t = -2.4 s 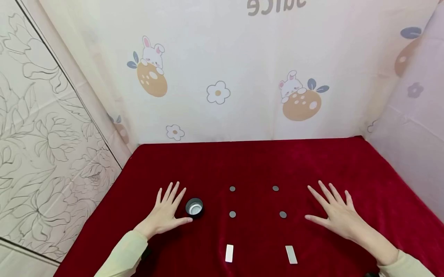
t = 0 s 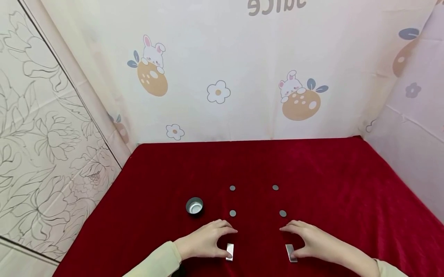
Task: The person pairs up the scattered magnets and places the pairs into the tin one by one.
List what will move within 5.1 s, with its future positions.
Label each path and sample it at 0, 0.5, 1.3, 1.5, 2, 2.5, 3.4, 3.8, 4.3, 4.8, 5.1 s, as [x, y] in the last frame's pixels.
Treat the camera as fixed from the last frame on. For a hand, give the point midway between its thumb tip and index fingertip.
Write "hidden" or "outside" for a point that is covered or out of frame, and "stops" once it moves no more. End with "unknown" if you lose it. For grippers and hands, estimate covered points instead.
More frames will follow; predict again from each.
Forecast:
silver rectangular magnet: [230, 252] [230, 252] [231, 252] [233, 252] [240, 252] [244, 252] [250, 254] [249, 256] [244, 255] [229, 233] [221, 224]
silver rectangular magnet: [291, 252] [291, 252] [288, 253] [286, 252] [276, 252] [270, 252] [257, 254] [256, 255] [250, 253] [236, 231] [229, 222]
left hand: [241, 246] [240, 257] [239, 256] [242, 256] [249, 256] [252, 257] [256, 257] [248, 247] [230, 234] [211, 218] [206, 213]
right hand: [293, 246] [296, 256] [298, 256] [295, 256] [285, 256] [277, 257] [265, 258] [262, 258] [255, 252] [242, 230] [234, 221]

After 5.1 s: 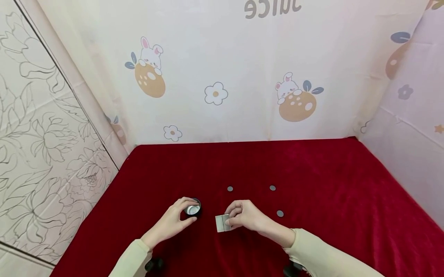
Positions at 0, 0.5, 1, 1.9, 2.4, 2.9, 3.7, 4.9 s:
silver rectangular magnet: [219, 224] [209, 212] [200, 206] [193, 207] [196, 208] stops
silver rectangular magnet: [227, 222] [216, 211] [206, 205] [197, 205] stops
left hand: [204, 213] [200, 208] [199, 208] [200, 209] [200, 209] [201, 206] [222, 205] [240, 216]
right hand: [232, 221] [221, 209] [211, 203] [203, 202] [202, 203] [209, 205] [239, 205] [281, 213]

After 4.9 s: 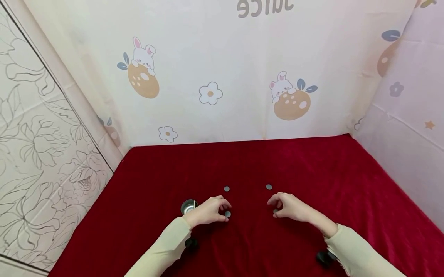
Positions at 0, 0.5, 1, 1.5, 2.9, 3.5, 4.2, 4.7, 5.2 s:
round grey magnet: [228, 214] [228, 214] [228, 214] [235, 215] [244, 216] [243, 216] [243, 216] [243, 218] [238, 215]
round grey magnet: [275, 212] [275, 212] [275, 212] [265, 213] [250, 216] [249, 215] [248, 216] hidden hidden
left hand: [237, 215] [236, 217] [237, 217] [242, 218] [251, 217] [234, 212] [207, 208] [195, 208] [193, 209]
right hand: [278, 212] [281, 216] [281, 215] [271, 216] [256, 216] [253, 217] [249, 219] [250, 220] [246, 217]

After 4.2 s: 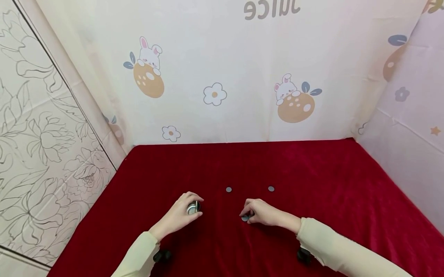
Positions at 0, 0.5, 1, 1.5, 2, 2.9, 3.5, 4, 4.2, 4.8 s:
round grey magnet: [245, 218] [245, 219] [240, 216] [226, 209] [211, 206] [196, 206] [191, 204] hidden hidden hidden
left hand: [209, 208] [197, 208] [196, 209] [196, 209] [196, 210] [195, 210] [195, 210] [195, 210] [196, 210] [205, 200]
right hand: [251, 221] [252, 221] [248, 218] [232, 211] [218, 208] [203, 209] [196, 208] [197, 206] [202, 206] [221, 201]

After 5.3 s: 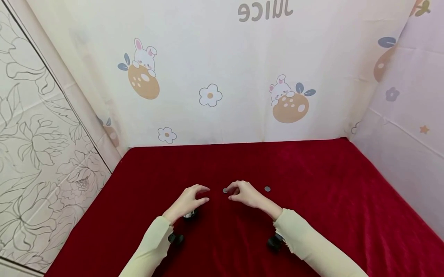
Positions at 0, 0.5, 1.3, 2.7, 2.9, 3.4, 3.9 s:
round grey magnet: [225, 190] [225, 190] [225, 190] [229, 192] [230, 193] [235, 194] [238, 194]
round grey magnet: [267, 189] [267, 189] [267, 189] [263, 190] [261, 190] [256, 191] [250, 193]
left hand: [215, 195] [226, 192] [233, 189] [237, 193] [239, 194] [243, 196] [246, 197]
right hand: [234, 196] [251, 189] [271, 187] [270, 190] [268, 191] [263, 192] [257, 194]

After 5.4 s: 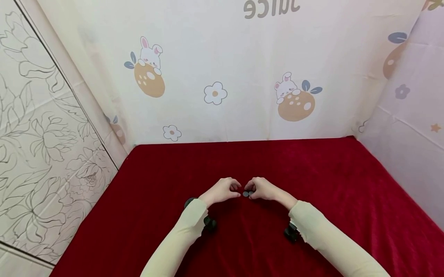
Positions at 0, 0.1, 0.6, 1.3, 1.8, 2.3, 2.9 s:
round grey magnet: [246, 194] [245, 194] [245, 194] [245, 195] [240, 193] [228, 195] [211, 200]
left hand: [248, 192] [245, 192] [231, 195] [208, 201] [198, 204] [195, 207] [196, 208]
right hand: [254, 194] [254, 194] [252, 196] [252, 196] [247, 194] [234, 197] [217, 201]

